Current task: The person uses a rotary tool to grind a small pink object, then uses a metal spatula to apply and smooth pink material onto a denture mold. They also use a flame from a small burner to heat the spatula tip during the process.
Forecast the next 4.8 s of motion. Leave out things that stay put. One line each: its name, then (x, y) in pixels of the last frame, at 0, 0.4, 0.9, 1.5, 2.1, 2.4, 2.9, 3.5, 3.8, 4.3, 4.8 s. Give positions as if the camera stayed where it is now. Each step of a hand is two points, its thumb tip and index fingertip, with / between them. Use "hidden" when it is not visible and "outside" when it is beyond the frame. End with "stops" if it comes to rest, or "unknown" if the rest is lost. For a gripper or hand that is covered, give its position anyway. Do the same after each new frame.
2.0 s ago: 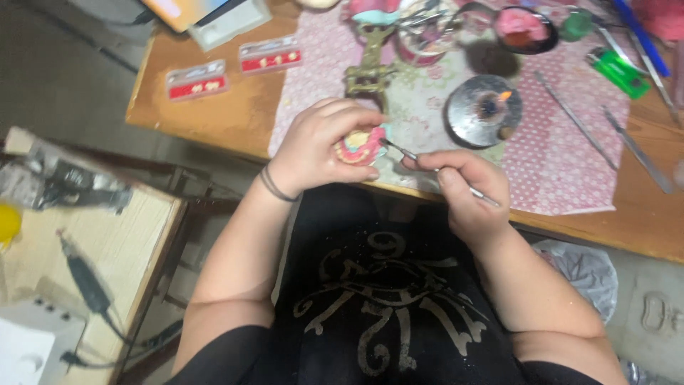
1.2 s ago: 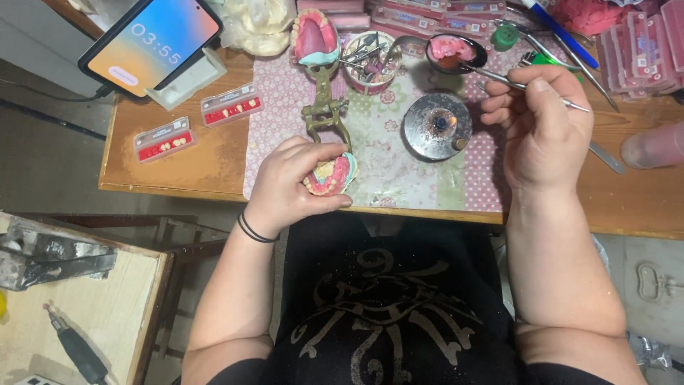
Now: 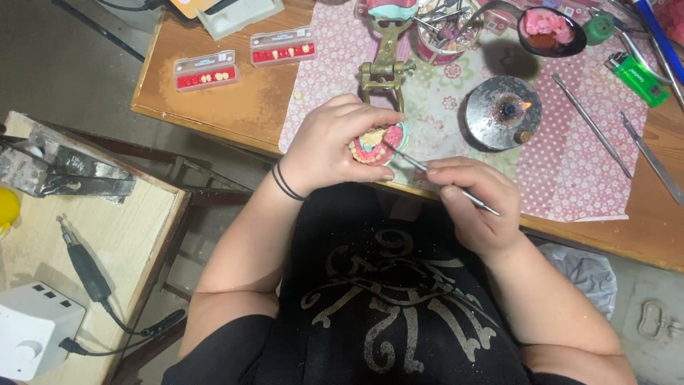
metal wax spatula: (441, 178) (446, 177) (630, 86) (541, 150) (447, 181) (447, 180) (450, 180) (444, 179) (453, 182) (451, 180) (554, 146)
right hand: (442, 185)/(432, 178) (446, 183)/(436, 175) (655, 81)/(628, 75) (554, 141)/(533, 142) (446, 188)/(438, 181) (449, 189)/(439, 181) (451, 187)/(441, 181) (447, 189)/(438, 181) (459, 191)/(448, 183) (454, 190)/(443, 181) (554, 152)/(541, 141)

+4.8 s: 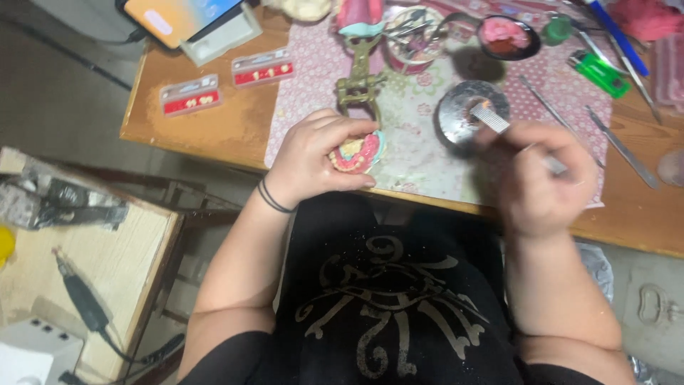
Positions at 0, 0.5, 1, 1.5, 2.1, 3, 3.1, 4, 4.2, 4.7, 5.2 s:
metal wax spatula: (518, 139) (607, 103) (549, 146) stops
left hand: (377, 184)/(375, 129) (378, 182)/(378, 132) (374, 199)/(375, 125) (266, 106)/(267, 100) (323, 123)/(316, 128) (360, 188)/(356, 124) (361, 189)/(359, 120) (367, 194)/(360, 115) (373, 182)/(351, 109) (371, 169)/(322, 92) (373, 167)/(324, 89)
right hand: (521, 145)/(508, 136) (618, 109)/(600, 101) (545, 151)/(539, 144) (561, 143)/(559, 137) (405, 156)/(395, 152) (386, 159)/(372, 148) (383, 161)/(369, 150) (381, 162)/(363, 149) (394, 149)/(365, 119) (375, 162)/(362, 128) (381, 153)/(361, 113)

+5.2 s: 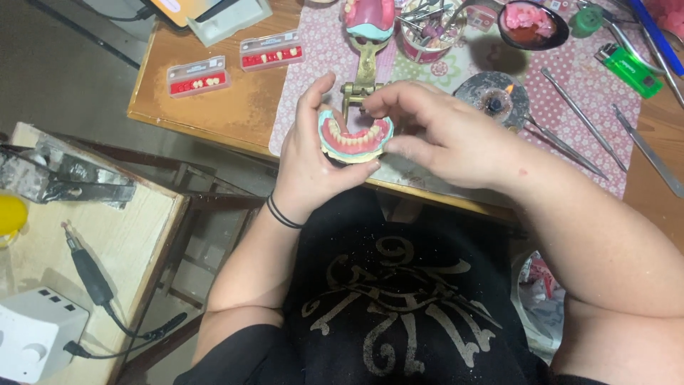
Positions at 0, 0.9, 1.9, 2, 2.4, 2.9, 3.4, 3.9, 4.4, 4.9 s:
left hand: (377, 163)/(330, 78) (375, 172)/(332, 91) (378, 163)/(325, 88) (381, 162)/(327, 90) (386, 163)/(328, 91) (387, 163)/(329, 92) (385, 162)/(329, 92) (386, 162)/(330, 93) (386, 165)/(330, 94) (381, 175)/(324, 100)
right hand: (386, 147)/(368, 105) (378, 151)/(368, 141) (381, 137)/(367, 118) (381, 131)/(369, 120) (384, 133)/(374, 125) (382, 134)/(374, 127) (385, 131)/(374, 120) (383, 133)/(375, 126) (382, 135)/(373, 128) (369, 180)/(370, 100)

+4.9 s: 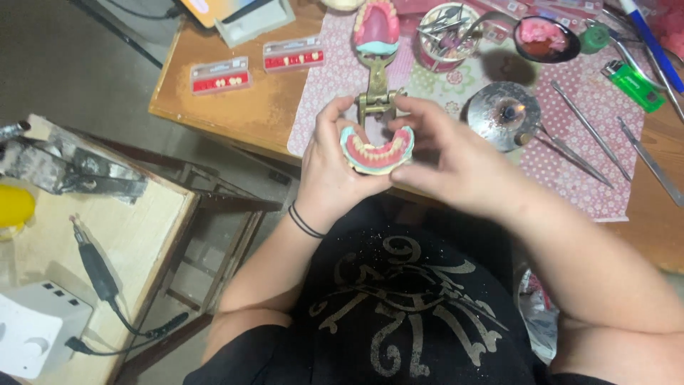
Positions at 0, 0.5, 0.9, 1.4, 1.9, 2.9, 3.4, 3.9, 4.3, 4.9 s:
brass articulator with upper and lower denture molds: (378, 103) (378, 106) (375, 106) (379, 105) (387, 114) (393, 170) (385, 170) (381, 172) stops
metal wax spatula: (576, 157) (576, 157) (576, 157) (570, 154) (577, 152) (582, 142) (580, 141) (521, 164) (519, 163) (500, 170)
left hand: (400, 175)/(347, 102) (373, 81)/(334, 25) (410, 53)/(355, 24) (401, 42)/outside (411, 44)/(385, 5) (447, 126)/(450, 106) (444, 126)/(448, 112) (440, 130)/(444, 116) (438, 133)/(444, 119) (438, 138)/(445, 120)
right hand: (390, 179)/(392, 103) (385, 195)/(401, 119) (418, 188)/(436, 136) (613, 157)/(594, 165) (585, 158)/(576, 167) (578, 130)/(558, 116) (582, 134)/(560, 120) (519, 157)/(499, 151) (510, 153)/(492, 156) (498, 159)/(482, 162)

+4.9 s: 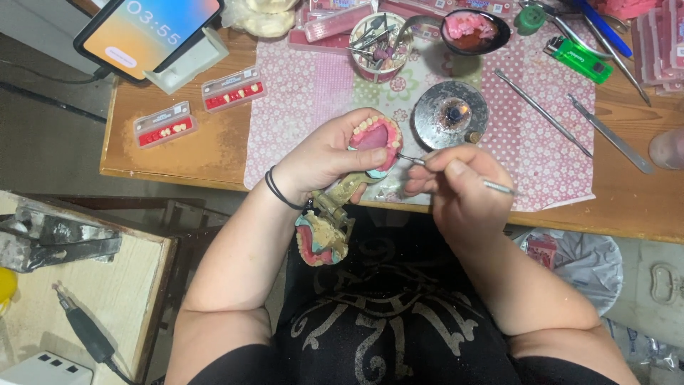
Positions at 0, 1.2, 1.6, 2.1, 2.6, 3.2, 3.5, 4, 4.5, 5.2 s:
metal wax spatula: (456, 174) (458, 182) (454, 186) (421, 204) (437, 206) (424, 190) (413, 200) (398, 158) (402, 161) outside
left hand: (390, 152)/(396, 130) (386, 148)/(392, 123) (387, 149)/(392, 124) (382, 145)/(387, 118) (379, 141)/(384, 114) (379, 138)/(382, 110) (378, 138)/(381, 108) (360, 138)/(368, 103) stops
right hand: (451, 165)/(437, 169) (451, 174)/(433, 179) (439, 172)/(418, 181) (407, 189)/(392, 187) (409, 190)/(393, 189) (411, 169)/(393, 175) (390, 176)/(379, 178) (363, 152)/(387, 161) (369, 154)/(393, 167) outside

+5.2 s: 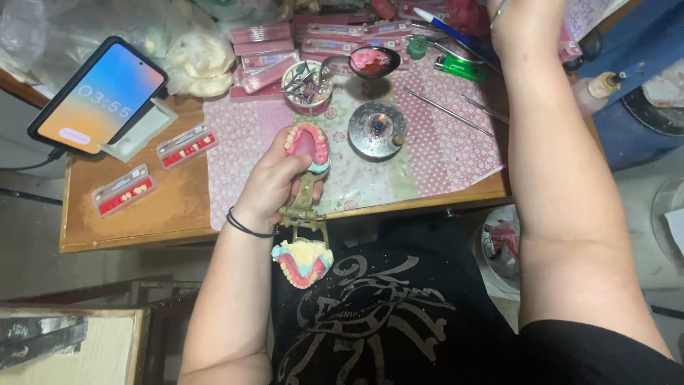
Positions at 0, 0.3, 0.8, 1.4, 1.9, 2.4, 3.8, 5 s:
brass articulator with upper and lower denture molds: (302, 212) (301, 214) (302, 215) (282, 176) (280, 140) (274, 140) stops
metal wax spatula: (498, 11) (511, 13) (452, 120) (450, 132) (442, 136) (421, 131) stops
clear case of denture teeth on a red strip: (123, 190) (123, 190) (123, 190) (123, 190) (123, 190) (123, 190) (137, 191) (95, 212)
left hand: (308, 157)/(308, 129) (309, 158)/(313, 127) (310, 150)/(314, 132) (259, 96)/(255, 83) (256, 86)/(220, 60) (159, 146)/(145, 124) (143, 201)/(147, 190) (152, 275)/(137, 271)
right hand: outside outside/(509, 3) (437, 111)/(434, 114) (445, 133)/(440, 128) (443, 126)/(455, 130) (415, 161)/(413, 153) (181, 247)/(174, 215) (161, 263)/(154, 264)

